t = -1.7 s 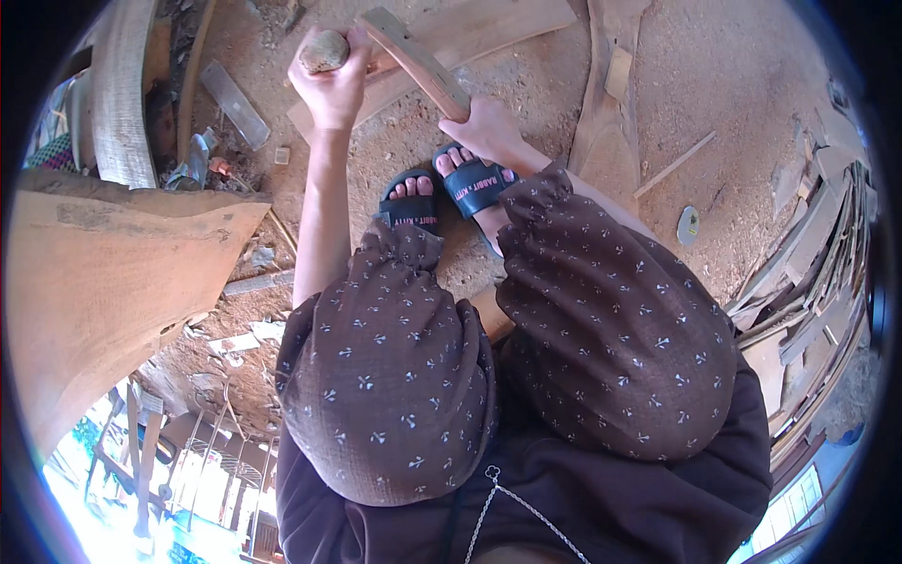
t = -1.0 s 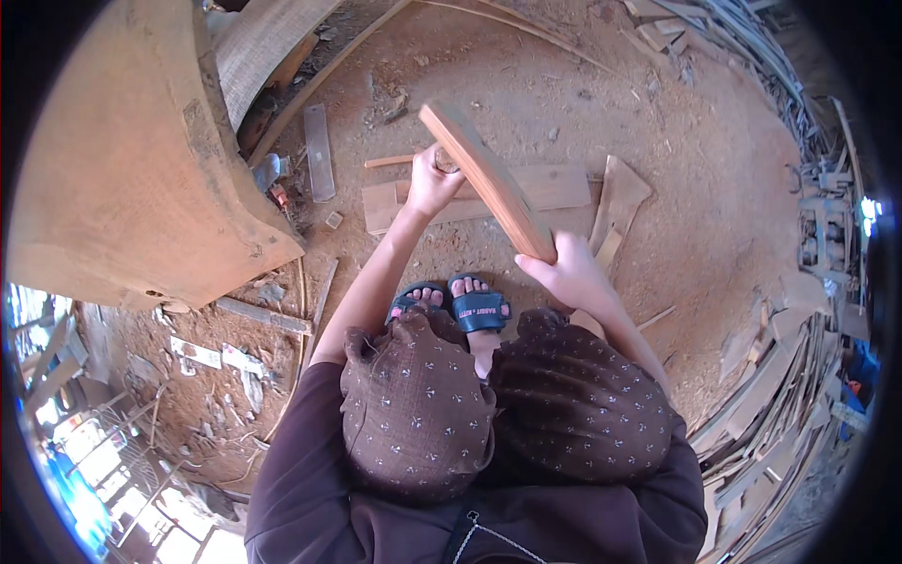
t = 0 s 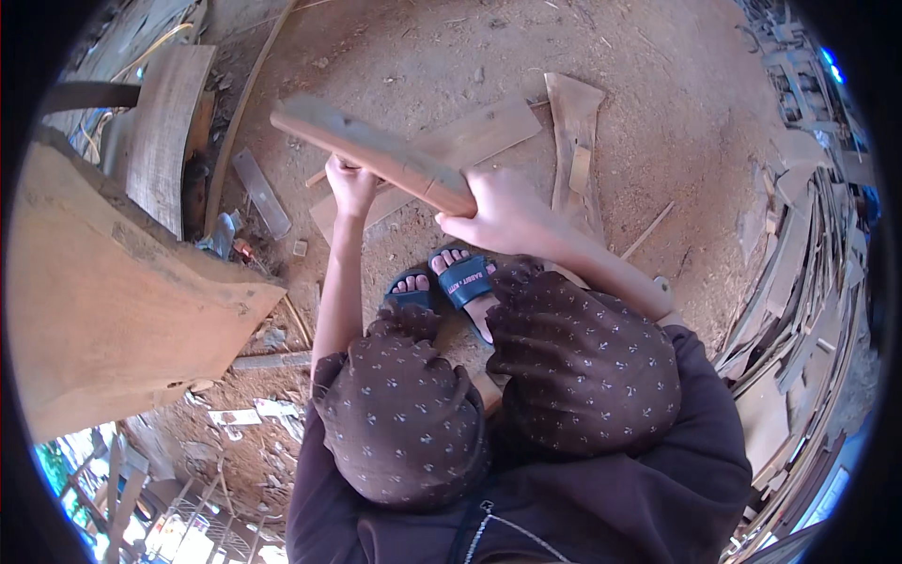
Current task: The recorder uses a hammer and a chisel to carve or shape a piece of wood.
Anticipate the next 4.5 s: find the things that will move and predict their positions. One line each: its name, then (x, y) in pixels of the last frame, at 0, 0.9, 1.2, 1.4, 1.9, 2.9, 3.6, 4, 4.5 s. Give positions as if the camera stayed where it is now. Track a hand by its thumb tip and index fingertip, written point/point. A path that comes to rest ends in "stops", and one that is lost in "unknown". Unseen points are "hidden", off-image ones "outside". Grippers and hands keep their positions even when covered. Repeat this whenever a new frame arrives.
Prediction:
wooden-handled chisel: (351, 164) (313, 182) (326, 184) (331, 183) (333, 183) hidden (336, 178) stops
long wooden mallet stick: (388, 159) (420, 186) (419, 190) (421, 189) (417, 194) (417, 191) (416, 195) stops
left hand: (367, 141)/(363, 157) (328, 155)/(332, 167) (346, 161)/(348, 173) (350, 160)/(351, 169) (354, 159)/(355, 166) unknown
right hand: (445, 219)/(461, 196) (443, 235)/(462, 231) (442, 237)/(459, 232) (442, 235)/(457, 231) (442, 240)/(455, 237) (442, 238)/(457, 233) (441, 241)/(457, 237) stops

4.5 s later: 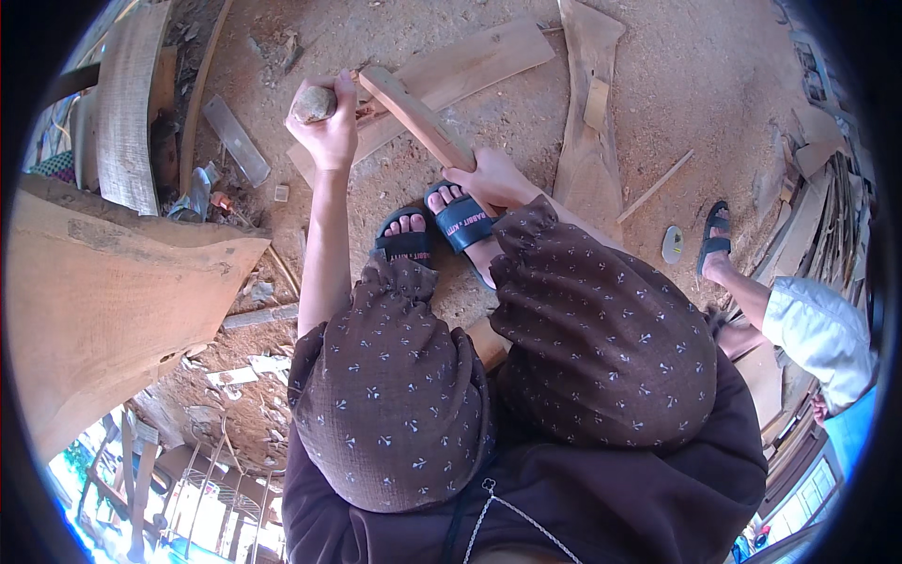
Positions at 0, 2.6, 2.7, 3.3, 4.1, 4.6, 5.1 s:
wooden-handled chisel: (318, 103) (364, 98) (371, 93) (413, 71) (384, 73) (385, 53) (328, 75)
long wooden mallet stick: (420, 123) (493, 30) (558, 20) (582, 49) (434, 85) (496, 65) (441, 129)
left hand: (346, 76)/(345, 88) (402, 84)/(390, 78) (391, 92)/(379, 90) (436, 80)/(419, 58) (414, 68)/(399, 54) (407, 56)/(394, 43) (312, 37)/(309, 49)
right hand: (450, 175)/(470, 172) (517, 135)/(530, 133) (519, 122)/(516, 125) (560, 136)/(571, 123) (482, 170)/(503, 164) (489, 142)/(500, 144) (455, 174)/(470, 184)

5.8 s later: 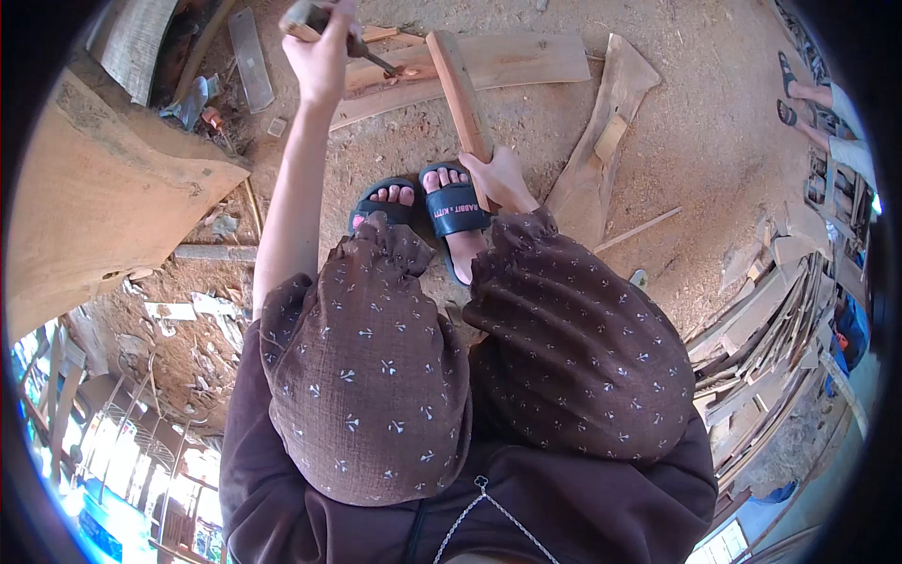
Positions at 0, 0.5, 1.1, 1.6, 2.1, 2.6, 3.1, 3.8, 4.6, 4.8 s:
wooden-handled chisel: (342, 38) (338, 63) (322, 58) (350, 47) (360, 48) (380, 56) (366, 29) (374, 26) (307, 63) (301, 55)
long wooden mallet stick: (462, 106) (464, 109) (462, 148) (472, 120) (471, 120) (470, 119) (450, 123) (457, 125) (470, 121) (474, 120)
small wood block with carved hole: (390, 73) (390, 73) (390, 73) (390, 73) (390, 73) (390, 73) (379, 92) (383, 89) (376, 84) (376, 84)
left hand: (344, 4)/(344, 8) (307, 32)/(310, 46) (339, 28)/(336, 44) (381, 29)/(379, 40) (408, 36)/(398, 42) (416, 44)/(411, 55) outside (408, 2)/(394, 3) (331, 40)/(331, 59) (337, 25)/(335, 50)
right hand: (464, 158)/(481, 166) (469, 163)/(483, 171) (504, 206)/(524, 186) (493, 180)/(518, 177) (490, 182)/(512, 177) (490, 182)/(512, 176) (476, 183)/(500, 178) (472, 187)/(500, 188) (483, 185)/(505, 185) (488, 184)/(511, 184)

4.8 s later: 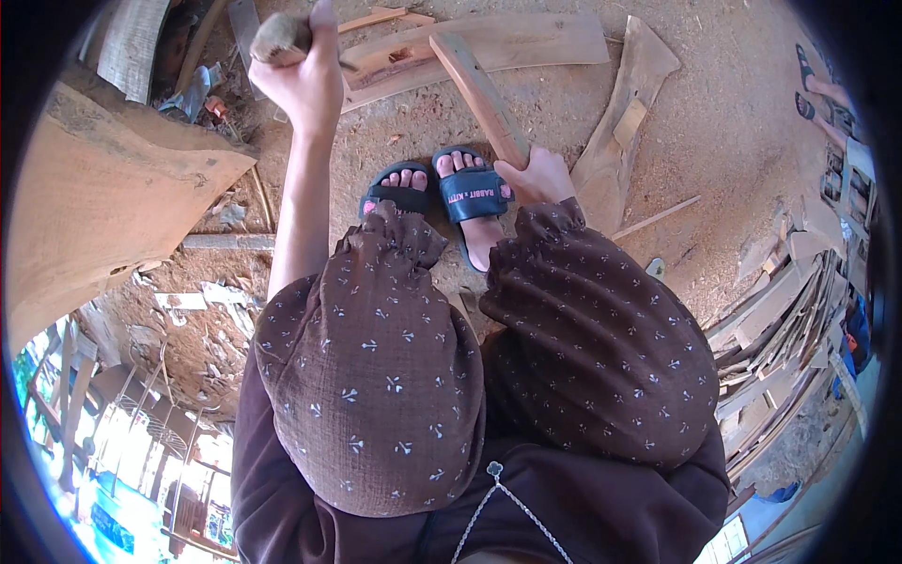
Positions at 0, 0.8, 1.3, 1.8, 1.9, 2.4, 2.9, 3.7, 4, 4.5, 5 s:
wooden-handled chisel: (292, 41) (358, 36) (376, 38) (397, 45) (423, 43) (430, 27) (433, 16) (415, 38) (397, 17) (325, 14) (345, 46)
long wooden mallet stick: (482, 102) (479, 104) (479, 100) (475, 82) (550, 35) (497, 60) (589, 21) (454, 83) (452, 80) stops
left hand: (329, 7)/(329, 34) (401, 17)/(394, 26) (422, 20)/(410, 29) (449, 39)/(435, 26) (450, 34)/(433, 12) (456, 31)/(441, 6) (468, 29)/(451, 7) (448, 12)/(433, 9) outside outside/(280, 8) (384, 29)/(379, 40)
right hand: (498, 168)/(523, 168) (495, 167)/(521, 164) (497, 166)/(521, 165) (544, 170)/(555, 150) (551, 166)/(564, 149) (548, 163)/(569, 143) (545, 136)/(560, 127) (457, 140)/(482, 128) (460, 138)/(486, 127) (456, 141)/(483, 127) (456, 145)/(479, 132)

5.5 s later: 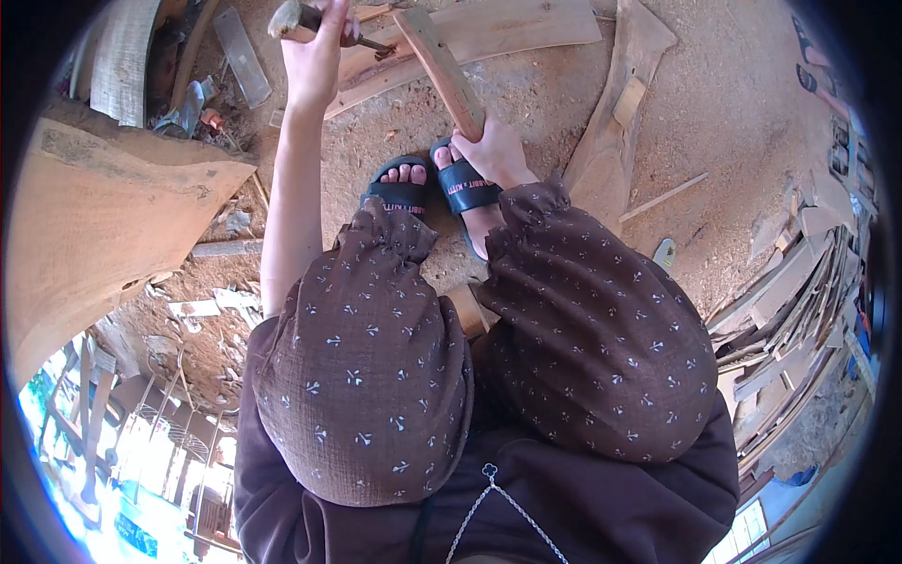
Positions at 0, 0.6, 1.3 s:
wooden-handled chisel: (321, 24) (319, 27) (279, 93)
left hand: outside/(328, 17) outside/(287, 9) (291, 52)/(295, 86)

